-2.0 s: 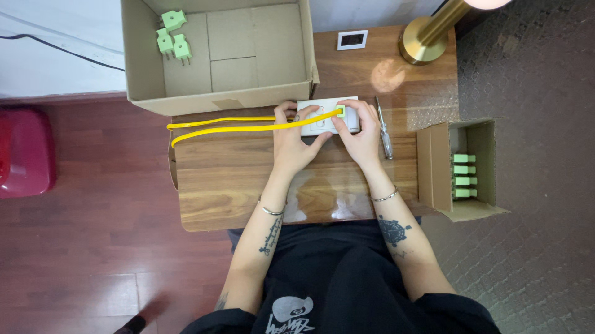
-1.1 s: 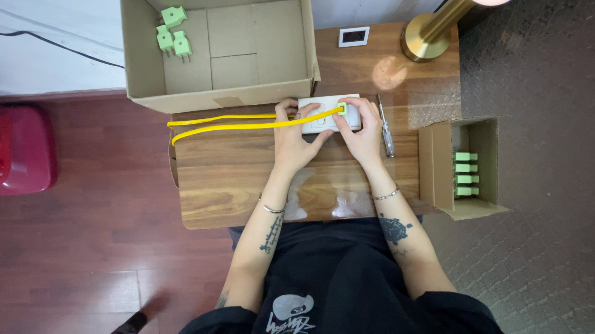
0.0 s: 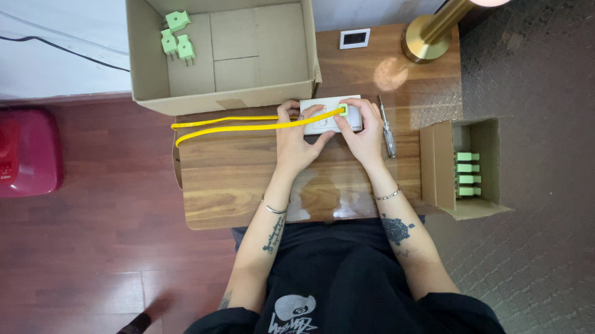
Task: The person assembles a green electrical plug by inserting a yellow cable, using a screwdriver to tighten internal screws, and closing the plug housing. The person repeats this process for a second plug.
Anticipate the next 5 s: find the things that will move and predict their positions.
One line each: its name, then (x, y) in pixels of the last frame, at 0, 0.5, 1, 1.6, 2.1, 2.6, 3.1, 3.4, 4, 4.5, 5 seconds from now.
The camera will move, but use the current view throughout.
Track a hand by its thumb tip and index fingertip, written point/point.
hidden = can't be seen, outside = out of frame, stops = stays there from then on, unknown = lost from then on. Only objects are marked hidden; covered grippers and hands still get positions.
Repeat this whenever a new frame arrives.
left hand: (334, 133)/(321, 106) (334, 133)/(323, 107) (334, 133)/(324, 106) (334, 134)/(324, 106) (334, 133)/(324, 106) (334, 133)/(324, 106) (334, 133)/(323, 107) (335, 132)/(324, 107) (335, 133)/(325, 107) (323, 122)/(314, 102) (324, 121)/(311, 104)

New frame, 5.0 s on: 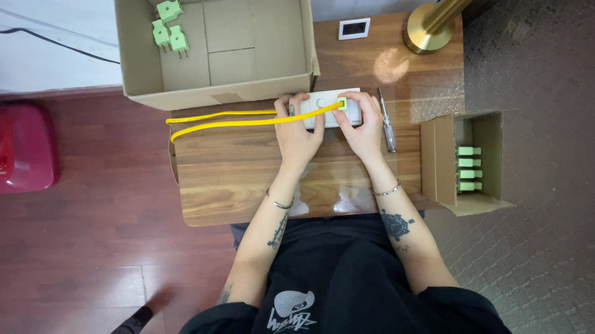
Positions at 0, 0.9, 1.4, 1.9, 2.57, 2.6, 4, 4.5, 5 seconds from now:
green plug with yellow cable: (341, 104) (342, 104) (342, 103) (341, 105) (341, 105) (341, 105) (347, 129) (338, 154) (335, 152)
left hand: (322, 116)/(308, 99) (324, 116)/(311, 99) (329, 120)/(312, 96) (333, 127)/(314, 94) (332, 126)/(314, 94) (331, 126)/(314, 95) (343, 168)/(336, 165) (332, 160)/(334, 149) (331, 159)/(330, 146)
right hand: (334, 109)/(342, 97) (333, 110)/(341, 97) (334, 109)/(341, 96) (333, 113)/(348, 88) (332, 112)/(339, 94) (332, 112)/(339, 94) (339, 138)/(347, 118) (334, 159)/(335, 144) (382, 131)/(387, 125)

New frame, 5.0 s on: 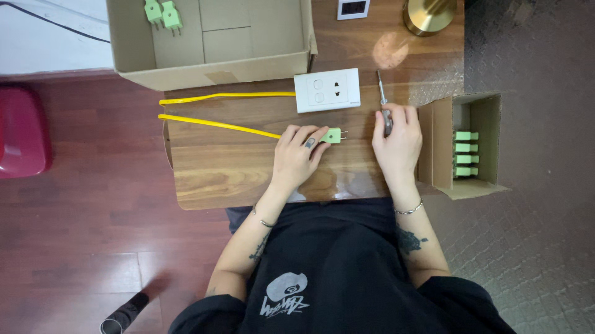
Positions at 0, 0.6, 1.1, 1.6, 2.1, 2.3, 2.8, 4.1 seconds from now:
clear-handled screwdriver: (384, 105) (385, 107) (378, 120) (348, 117) (342, 120) (339, 120) (335, 123) (339, 127)
right hand: (380, 115)/(385, 109) (384, 120)/(396, 121) (363, 119)/(379, 117) (337, 116)/(354, 115) (330, 118)/(345, 118) (327, 121)/(342, 118) (325, 126)/(329, 122) (337, 128)/(335, 126)

